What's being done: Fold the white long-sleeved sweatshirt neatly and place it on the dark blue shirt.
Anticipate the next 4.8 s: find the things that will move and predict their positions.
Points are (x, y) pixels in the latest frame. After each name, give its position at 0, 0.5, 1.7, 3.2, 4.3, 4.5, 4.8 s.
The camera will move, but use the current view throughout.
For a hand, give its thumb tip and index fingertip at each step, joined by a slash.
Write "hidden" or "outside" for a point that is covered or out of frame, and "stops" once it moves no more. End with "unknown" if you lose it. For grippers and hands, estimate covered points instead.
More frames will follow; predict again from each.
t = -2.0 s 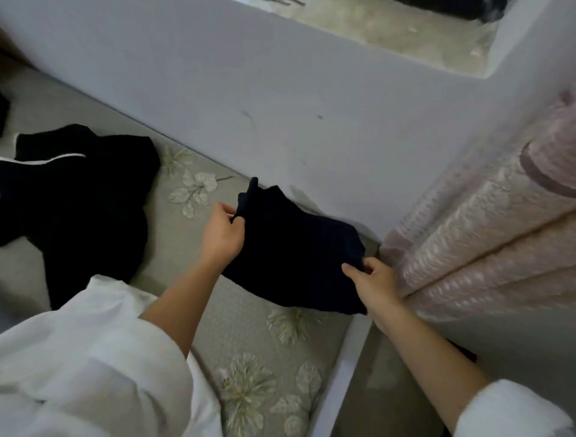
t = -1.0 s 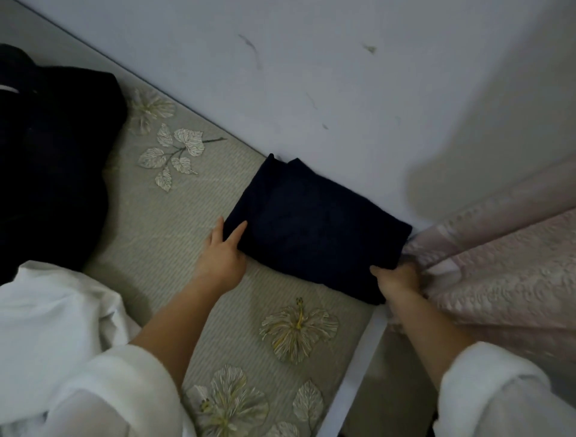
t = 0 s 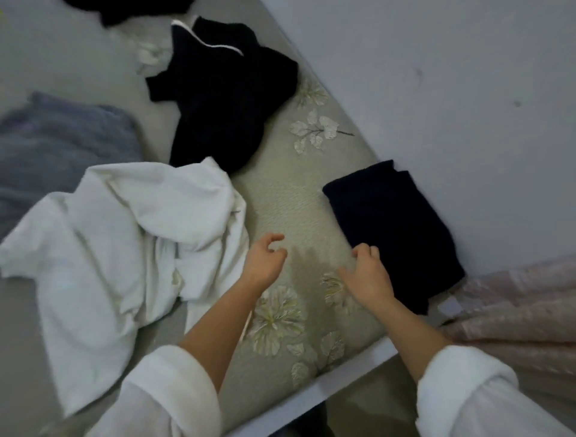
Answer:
white long-sleeved sweatshirt: (131, 252) (131, 252) (43, 325) hidden hidden outside outside
left hand: (281, 251)/(284, 236) (99, 307)/(93, 291) outside unknown
right hand: (340, 265)/(352, 253) (201, 275)/(210, 257) (107, 328)/(143, 290) unknown

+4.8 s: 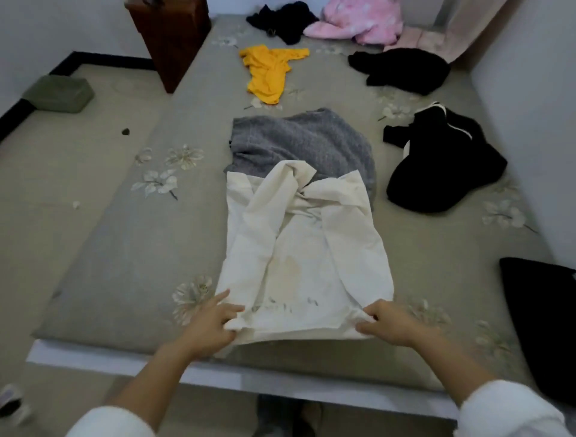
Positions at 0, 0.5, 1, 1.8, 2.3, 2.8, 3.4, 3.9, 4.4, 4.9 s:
white long-sleeved sweatshirt: (303, 261) (302, 277) (299, 256) (295, 257) (301, 252) (295, 223) (295, 251) (296, 253) (292, 259) (303, 261)
left hand: (234, 331)/(237, 326) (258, 297)/(257, 291) (276, 215)/(281, 193) (223, 212)/(203, 195) (227, 187)/(231, 188) (220, 147)/(221, 142) (246, 272)/(249, 244) (258, 306)/(252, 280) (410, 361)/(407, 330) (418, 345)/(412, 345)
right hand: (357, 326)/(377, 326) (347, 306)/(343, 300) (334, 206)/(343, 201) (341, 206)/(352, 196) (354, 184)/(354, 185) (374, 161)/(381, 159) (343, 275)/(346, 250) (402, 316)/(401, 292) (433, 312)/(434, 320) (473, 292)/(475, 300)

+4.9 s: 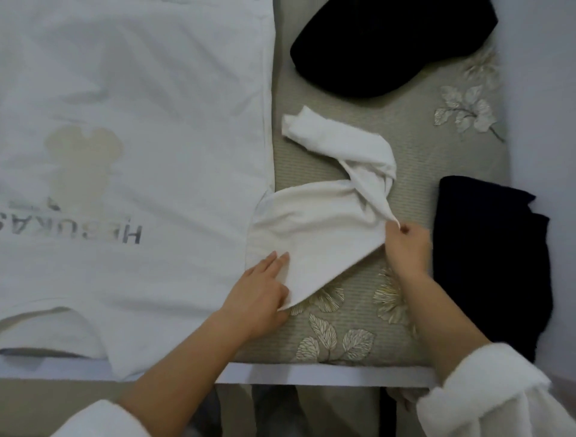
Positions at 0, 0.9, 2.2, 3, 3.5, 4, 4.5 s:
white long-sleeved sweatshirt: (126, 171) (154, 174) (141, 169) (130, 165) (129, 160) (115, 151) (85, 136)
left hand: (289, 307)/(281, 307) (310, 277)/(324, 249) (75, 208)/(88, 207) (6, 49)/(7, 51) (19, 77)/(23, 45) outside outside
right hand: (391, 226)/(390, 240) (465, 220)/(461, 212) (168, 197)/(176, 204) (152, 234)/(158, 230) (77, 161)/(98, 123) outside outside

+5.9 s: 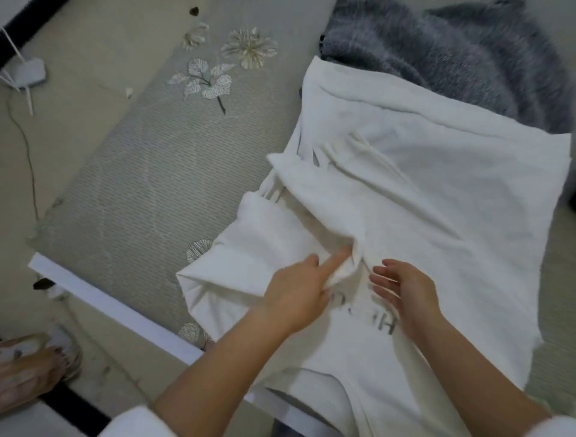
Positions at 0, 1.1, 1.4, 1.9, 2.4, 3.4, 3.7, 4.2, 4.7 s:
white long-sleeved sweatshirt: (400, 248) (385, 253) (385, 253) (388, 258) (398, 265) (374, 263) (370, 268) (368, 272) (386, 290)
left hand: (326, 283)/(348, 241) (269, 305)/(268, 248) (270, 308)/(268, 248) (270, 306)/(272, 248) (256, 299)/(276, 263) (225, 271)/(212, 260) (222, 300)/(215, 273) (229, 378)/(268, 345) (272, 359)/(262, 369)
right hand: (386, 269)/(378, 264) (402, 285)/(428, 274) (399, 259)/(403, 236) (460, 276)/(465, 282) (483, 309)/(519, 303) (320, 340)/(337, 301) (336, 365)/(349, 328) outside/(404, 420) (441, 434)/(425, 420)

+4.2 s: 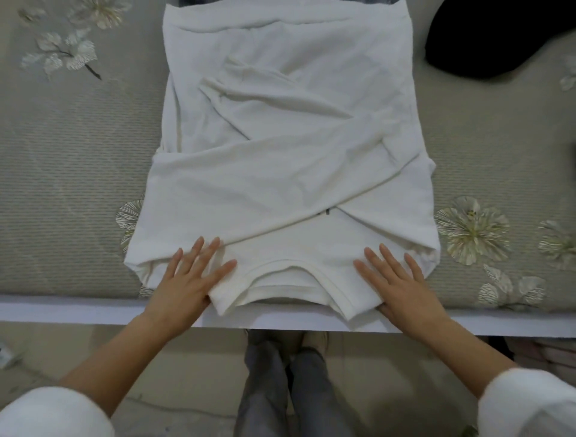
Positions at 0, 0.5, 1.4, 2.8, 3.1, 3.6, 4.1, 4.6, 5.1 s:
white long-sleeved sweatshirt: (288, 162) (301, 162) (307, 179) (301, 150) (308, 140) (303, 156) (305, 156) (300, 160) (269, 131)
left hand: (204, 307)/(229, 263) (231, 263)/(227, 277) (215, 171)/(211, 160) (192, 108)/(191, 119) (164, 95)/(165, 100) (228, 145)/(211, 131) (305, 189)/(287, 170) (340, 199)/(321, 174) (287, 154)/(300, 156)
right hand: (386, 320)/(361, 268) (384, 256)/(374, 257) (379, 133)/(389, 146) (393, 111)/(399, 115) (429, 85)/(429, 87) (373, 140)/(376, 115) (374, 192)/(375, 178) (425, 177)/(430, 176) (330, 120)/(314, 114)

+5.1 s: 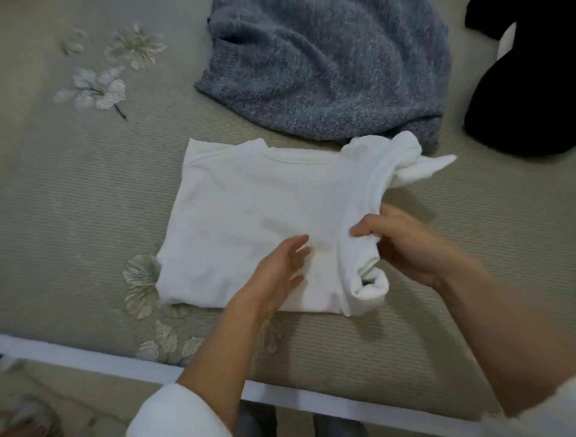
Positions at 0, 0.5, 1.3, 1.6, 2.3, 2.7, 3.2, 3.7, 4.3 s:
white long-sleeved sweatshirt: (284, 230) (239, 224) (240, 227) (234, 256) (230, 264) (240, 277) (495, 317) outside outside
left hand: (301, 237)/(315, 236) (153, 228)/(187, 234) (193, 245)/(167, 221) (178, 244)/(178, 206) (171, 282)/(170, 286) (178, 274)/(174, 278) (408, 236)/(400, 234) outside outside
right hand: (351, 234)/(334, 213) (187, 238)/(190, 214) (287, 232)/(312, 228) (283, 300)/(293, 308) (277, 222)/(311, 207) (303, 254)/(317, 250) outside outside outside

